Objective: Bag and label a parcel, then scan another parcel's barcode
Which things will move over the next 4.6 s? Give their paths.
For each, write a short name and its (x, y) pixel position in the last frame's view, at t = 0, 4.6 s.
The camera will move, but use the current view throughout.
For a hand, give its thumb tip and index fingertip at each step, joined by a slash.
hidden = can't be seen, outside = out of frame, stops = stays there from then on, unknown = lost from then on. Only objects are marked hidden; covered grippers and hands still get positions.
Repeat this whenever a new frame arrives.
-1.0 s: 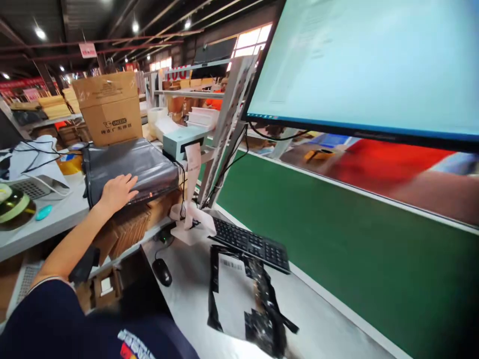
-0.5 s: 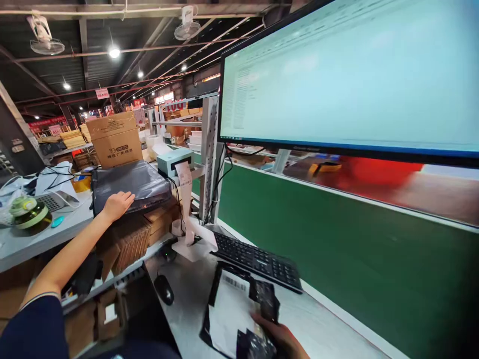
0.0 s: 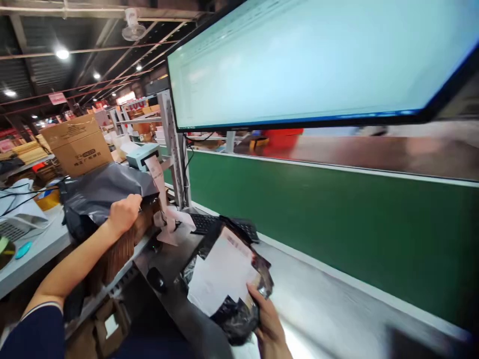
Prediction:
dark gray poly mailer bag: (106, 193) (231, 316)
left hand: (137, 199)/(136, 203) (190, 302)/(178, 302)
right hand: (242, 282)/(241, 278) outside

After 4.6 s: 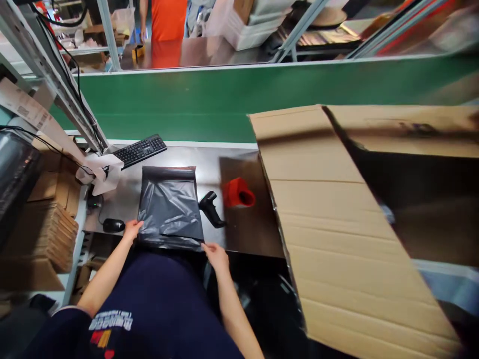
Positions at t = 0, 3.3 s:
left hand: (146, 221)/(139, 228) (139, 236)/(143, 231)
right hand: (202, 243)/(206, 246) (200, 240)/(192, 234)

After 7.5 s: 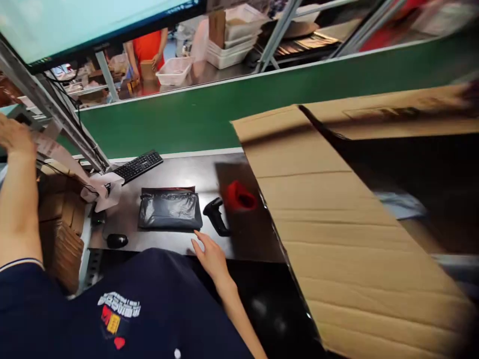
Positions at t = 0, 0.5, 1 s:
white shipping label: hidden (124, 163) (169, 203)
right hand: (194, 238)/(192, 231) (182, 229)/(182, 223) (182, 202)/(183, 207)

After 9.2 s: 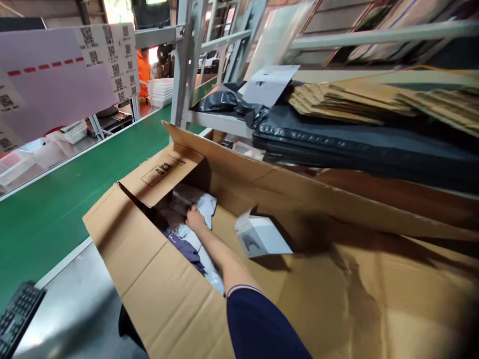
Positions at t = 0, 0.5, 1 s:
white plastic parcel with barcode: (198, 205) (198, 200) outside
right hand: (188, 221)/(187, 213) (210, 187)/(210, 189) outside/(61, 349)

